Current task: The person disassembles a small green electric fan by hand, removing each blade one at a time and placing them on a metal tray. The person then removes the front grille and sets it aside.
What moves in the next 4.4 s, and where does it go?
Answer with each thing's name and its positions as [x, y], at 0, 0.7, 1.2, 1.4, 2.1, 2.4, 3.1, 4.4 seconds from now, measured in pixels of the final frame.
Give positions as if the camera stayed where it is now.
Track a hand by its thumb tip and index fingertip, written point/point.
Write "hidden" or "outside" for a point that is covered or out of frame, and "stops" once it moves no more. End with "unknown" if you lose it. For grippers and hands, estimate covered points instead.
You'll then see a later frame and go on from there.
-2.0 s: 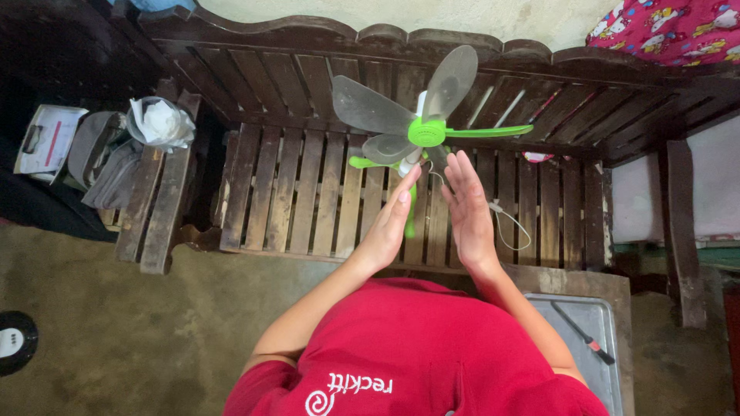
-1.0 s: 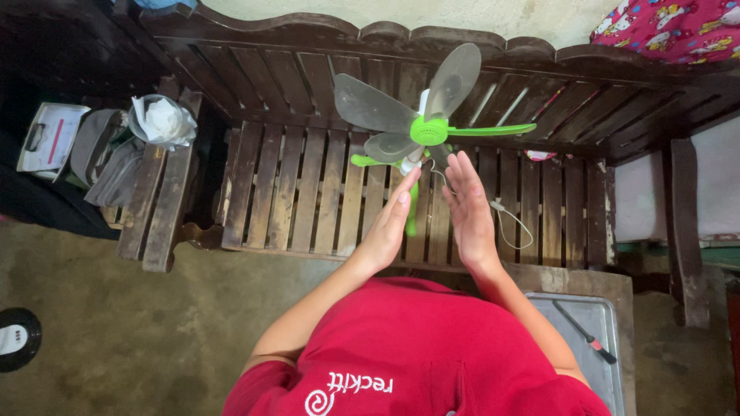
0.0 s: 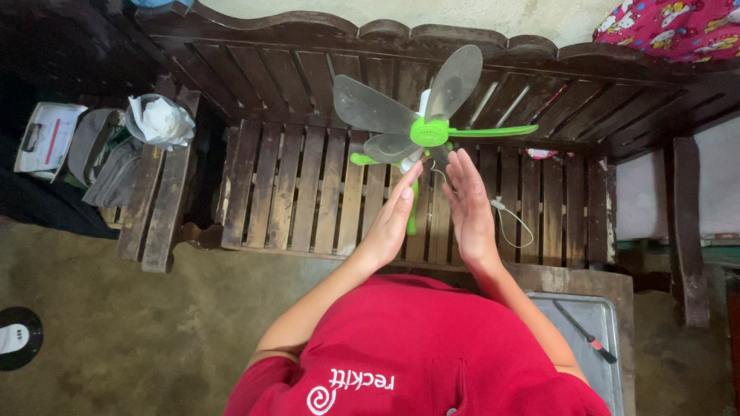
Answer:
small green electric fan: [428, 133] [428, 133] [428, 133] [422, 165] [431, 180] [430, 181] [425, 190] [428, 188]
translucent grey fan blade: [454, 81] [454, 81] [454, 81] [454, 81] [450, 127] [446, 134] [434, 153] [448, 148]
right hand: [479, 183]/[463, 153] [479, 185]/[462, 155] [463, 166]/[471, 133] [455, 163]/[459, 143] [467, 169]/[463, 171] [459, 178]/[455, 181] [451, 195]/[441, 188] [457, 144]/[463, 146]

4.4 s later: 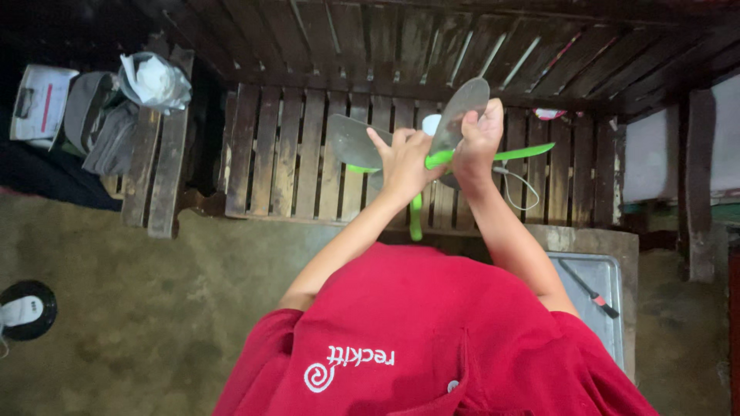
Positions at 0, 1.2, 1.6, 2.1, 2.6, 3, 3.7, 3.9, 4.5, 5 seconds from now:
small green electric fan: [437, 159] [443, 150] [442, 156] [441, 162] [455, 156] stops
translucent grey fan blade: [460, 113] [454, 119] [454, 121] [531, 77] [479, 86] [460, 92] [487, 98] [496, 99] [574, 259] [601, 415]
left hand: [441, 169]/[437, 138] [445, 170]/[440, 144] [442, 175]/[436, 151] [435, 178]/[446, 144] [434, 107]/[452, 103] [446, 129]/[445, 106] [447, 132]/[449, 122] [464, 146]/[469, 131] [544, 294]/[560, 283] outside/[589, 408]
right hand: [468, 109]/[475, 112] [455, 123]/[452, 116] [457, 115]/[454, 109] [547, 65]/[532, 68] [488, 93]/[471, 94] [460, 129]/[460, 113] [477, 135]/[481, 129] [486, 141]/[486, 137] [568, 304]/[565, 289] outside

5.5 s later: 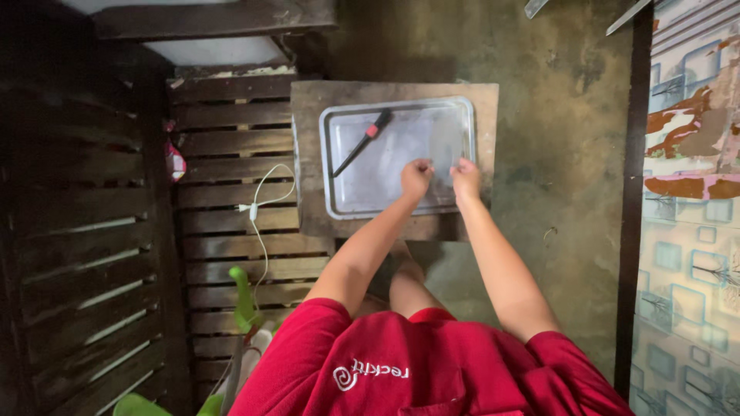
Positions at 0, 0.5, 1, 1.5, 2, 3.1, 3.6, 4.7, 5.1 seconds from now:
small green electric fan: [235, 370] [235, 370] [235, 370] [235, 370] [235, 370] [190, 343] [202, 321] [208, 311] [207, 318]
translucent grey fan blade: [447, 148] [432, 147] [438, 155] stops
left hand: [439, 159]/[434, 152] [425, 159]/[420, 144] [409, 157]/[408, 146] [310, 268]/[308, 257] outside outside outside outside outside
right hand: [444, 152]/[453, 138] [435, 148]/[442, 136] [436, 156]/[439, 144] [351, 213]/[346, 209] outside outside [172, 386]/[161, 389] [173, 386]/[171, 383] [168, 390]/[170, 389]

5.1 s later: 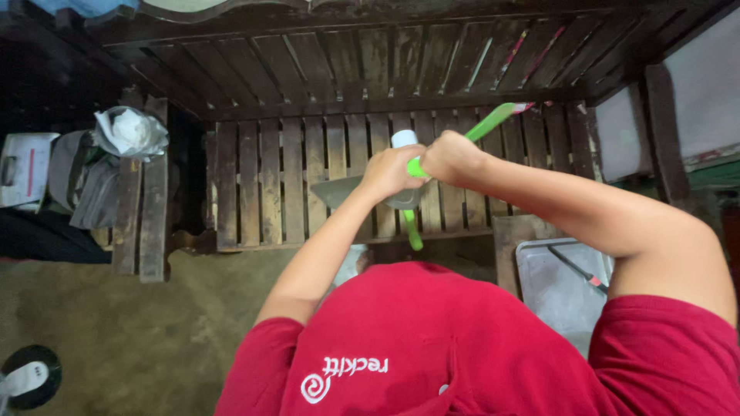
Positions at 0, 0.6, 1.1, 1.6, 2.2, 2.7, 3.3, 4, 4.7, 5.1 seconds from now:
left hand: [425, 182]/[426, 156] [432, 179]/[431, 149] [432, 176]/[433, 153] [432, 171]/[433, 154] [432, 176]/[431, 146] [429, 177]/[428, 149] [425, 178]/[428, 147] [412, 166]/[402, 132] [423, 175]/[402, 145] [424, 176]/[417, 161]
right hand: [439, 166]/[442, 168] [430, 151]/[477, 126] [423, 156]/[439, 121] [460, 125]/[453, 132] [464, 126]/[453, 128] [465, 130]/[457, 137] [458, 129]/[450, 134] [461, 122]/[455, 121] [442, 153]/[438, 142] [414, 175]/[420, 164]

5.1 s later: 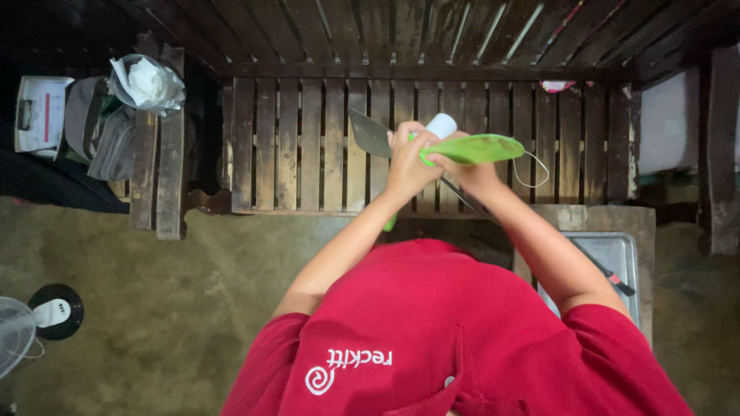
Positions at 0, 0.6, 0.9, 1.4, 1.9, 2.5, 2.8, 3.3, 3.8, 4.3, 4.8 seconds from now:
left hand: [442, 162]/[436, 145] [443, 165]/[438, 138] [443, 168]/[442, 137] [446, 167]/[442, 138] [445, 166]/[440, 138] [446, 164]/[439, 134] [446, 163]/[439, 136] [450, 166]/[447, 136] [441, 164]/[417, 111] [440, 165]/[435, 113] [435, 110]/[443, 111]
right hand: [431, 159]/[438, 148] [440, 150]/[448, 140] [442, 147]/[454, 134] [440, 147]/[451, 134] [435, 148]/[445, 136] [434, 150]/[448, 132] [433, 146]/[445, 131] [434, 149]/[440, 136] [427, 143]/[432, 129] [430, 149]/[432, 132] [435, 163]/[439, 149]

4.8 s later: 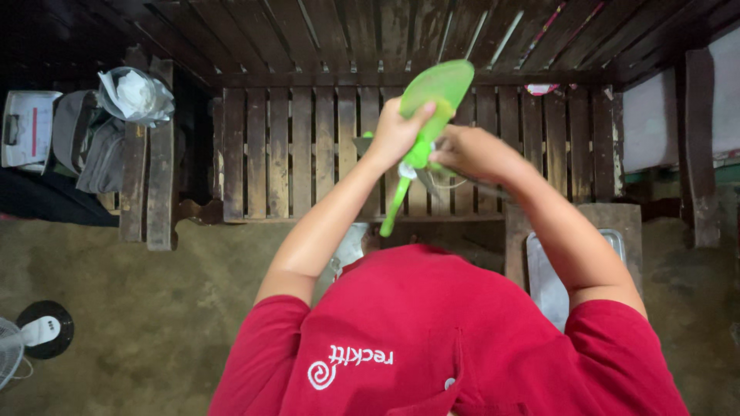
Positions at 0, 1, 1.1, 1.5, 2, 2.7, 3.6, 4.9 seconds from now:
small green electric fan: [417, 155] [429, 163] [430, 158] [433, 154] [434, 149] [441, 153] [434, 149] [440, 130]
left hand: [433, 106]/[440, 107] [436, 179]/[444, 145] [438, 176]/[445, 150] [439, 161]/[445, 138] [445, 162]/[453, 126] [446, 164]/[451, 135] [446, 159]/[445, 118] [453, 148]/[435, 96]
right hand: [433, 160]/[437, 146] [439, 140]/[435, 132] [440, 131]/[431, 125] [453, 132]/[451, 124] [443, 133]/[448, 119] [465, 127]/[467, 117] [445, 119]/[449, 111] [480, 116]/[482, 102]

